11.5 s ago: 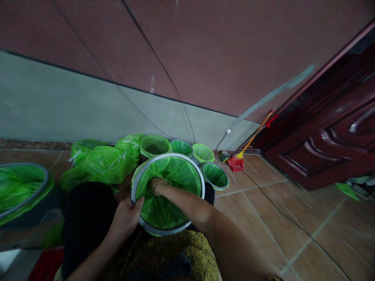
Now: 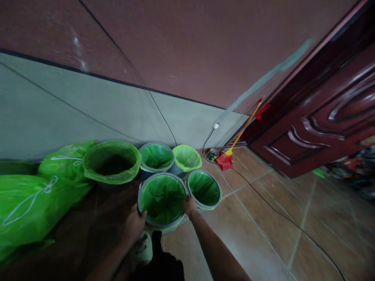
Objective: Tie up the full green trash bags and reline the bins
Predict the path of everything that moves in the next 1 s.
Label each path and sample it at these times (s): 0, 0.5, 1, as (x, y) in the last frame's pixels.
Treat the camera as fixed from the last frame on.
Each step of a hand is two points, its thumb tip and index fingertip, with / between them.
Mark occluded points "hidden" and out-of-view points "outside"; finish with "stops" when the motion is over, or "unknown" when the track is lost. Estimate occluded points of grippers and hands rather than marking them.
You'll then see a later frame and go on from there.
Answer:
left hand: (143, 211)/(140, 205) (148, 210)/(147, 210) (147, 205)/(147, 207)

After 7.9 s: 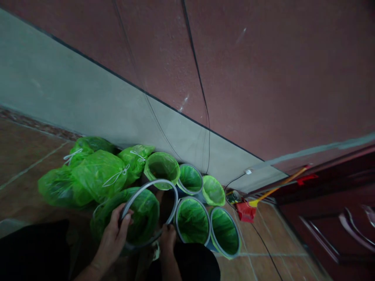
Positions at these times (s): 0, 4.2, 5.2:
gray plastic bin ring: (149, 214) (165, 170) (165, 170)
left hand: (128, 216)/(128, 207) (128, 183)/(122, 187) (117, 190)/(115, 194)

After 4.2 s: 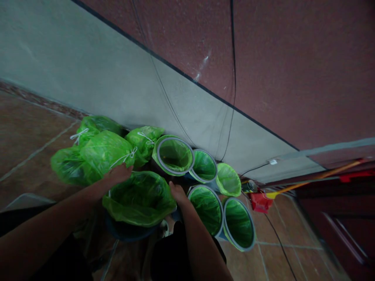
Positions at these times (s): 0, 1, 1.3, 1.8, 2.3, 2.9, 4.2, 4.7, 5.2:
green drawstring trash bag: (139, 200) (139, 199) (141, 195) (142, 193) (142, 193) (144, 191) (143, 189) stops
left hand: (134, 167)/(129, 170) (123, 173)/(121, 178) (118, 167)/(119, 169) (129, 160)/(127, 168) (128, 174)/(125, 178) (126, 167)/(126, 161) (126, 164)/(126, 161) (121, 153)/(118, 155) (116, 153)/(116, 152)
right hand: (170, 183)/(168, 192) (165, 177)/(165, 186) (172, 176)/(168, 178) (176, 176)/(172, 175) (175, 176)/(171, 176) (175, 176)/(171, 178) (173, 177)/(170, 179) (174, 178)/(172, 176) (176, 178)/(173, 176)

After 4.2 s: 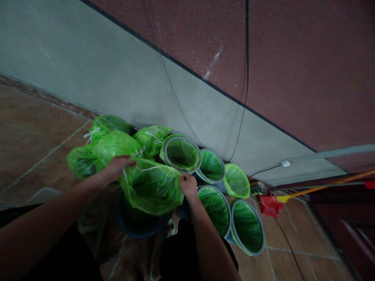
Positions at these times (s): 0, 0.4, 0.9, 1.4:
left hand: (135, 163)/(135, 159) (131, 152)/(127, 154) (126, 152)/(126, 151) (134, 153)/(133, 146)

